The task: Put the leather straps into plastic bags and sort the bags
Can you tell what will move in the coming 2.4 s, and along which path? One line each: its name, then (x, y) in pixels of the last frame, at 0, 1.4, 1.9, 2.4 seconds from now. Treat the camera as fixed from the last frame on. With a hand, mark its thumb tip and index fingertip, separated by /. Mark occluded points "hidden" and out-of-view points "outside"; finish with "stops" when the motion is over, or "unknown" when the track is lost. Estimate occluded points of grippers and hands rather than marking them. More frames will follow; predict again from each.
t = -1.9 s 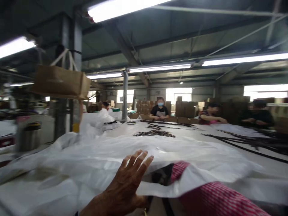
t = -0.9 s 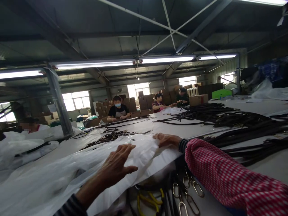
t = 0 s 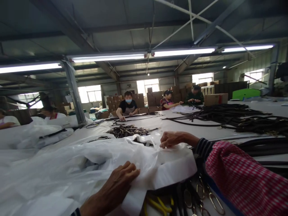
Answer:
bundle of long translucent white plastic bags: (81, 168) (84, 185) (58, 185) (80, 174)
left hand: (130, 181)/(137, 183) outside unknown

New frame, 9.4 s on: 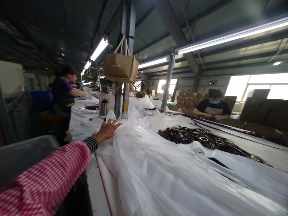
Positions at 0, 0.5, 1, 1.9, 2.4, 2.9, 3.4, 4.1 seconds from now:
bundle of long translucent white plastic bags: (180, 171) outside outside (172, 171) (151, 157) (139, 163) (132, 154) (133, 150)
left hand: (113, 130)/(122, 125) (169, 175)/(175, 173) outside/(173, 189) (167, 211)/(164, 177) (167, 208)/(160, 174) (104, 135)/(114, 129) (99, 137)/(102, 134) (95, 138)/(95, 135)

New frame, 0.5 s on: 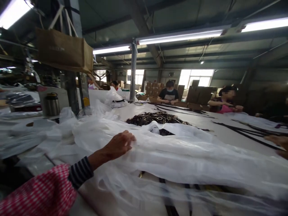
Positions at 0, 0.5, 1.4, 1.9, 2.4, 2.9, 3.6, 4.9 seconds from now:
bundle of long translucent white plastic bags: (166, 153) (155, 160) (135, 146) (116, 141) (107, 150) (100, 145) (100, 142) (111, 153)
left hand: (130, 148)/(134, 145) (130, 171)/(132, 155) (131, 171)/(128, 152) (129, 168)/(124, 151) (58, 138)/(73, 128) (52, 142)/(55, 137) (44, 144)/(43, 141) (37, 200)/(40, 188)

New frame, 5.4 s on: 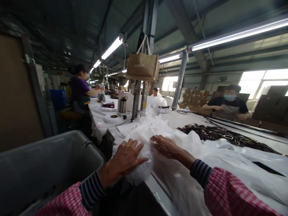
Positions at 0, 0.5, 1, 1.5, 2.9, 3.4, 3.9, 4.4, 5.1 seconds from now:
bundle of long translucent white plastic bags: (184, 168) (181, 166) (175, 159) (173, 158) (186, 170) (187, 173) (187, 165) (184, 163) (182, 159)
left hand: (147, 159)/(144, 146) (116, 167)/(113, 174) (138, 179)/(139, 158) (137, 188)/(141, 177) unknown
right hand: (156, 145)/(151, 140) (158, 141)/(155, 136) (146, 141)/(144, 142) (144, 139)/(142, 135) (159, 155)/(152, 146) (161, 159)/(153, 147) (159, 157)/(148, 148) (158, 163)/(149, 162) (151, 163)/(145, 162)

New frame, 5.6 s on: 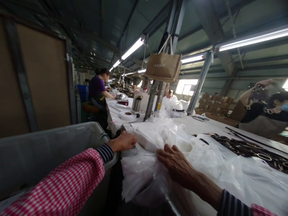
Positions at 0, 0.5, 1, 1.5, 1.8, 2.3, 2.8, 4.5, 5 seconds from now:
bundle of long translucent white plastic bags: (205, 168) (204, 170) (204, 173) (206, 175) (212, 174) (220, 179) (225, 182) (226, 175) (273, 205)
left hand: (131, 147)/(133, 149) (169, 161)/(161, 137) (148, 144)/(154, 144) (160, 167)/(159, 165) (156, 159)/(155, 164) (145, 142)/(147, 145) (175, 149)/(171, 143) (191, 113)/(196, 116) (219, 85)/(221, 89)
right hand: (169, 167)/(161, 164) (169, 155)/(157, 142) (171, 160)/(167, 146) (174, 145)/(169, 137) (170, 170)/(163, 167) (185, 187)/(184, 193) (195, 176)/(205, 191) outside unknown

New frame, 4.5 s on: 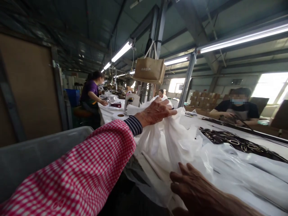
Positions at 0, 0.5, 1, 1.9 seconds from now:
bundle of long translucent white plastic bags: (189, 156) (218, 172) (206, 174) (191, 165)
left hand: (168, 111)/(172, 113) (184, 88)/(188, 91) (169, 94)/(172, 94) (150, 103)/(154, 101)

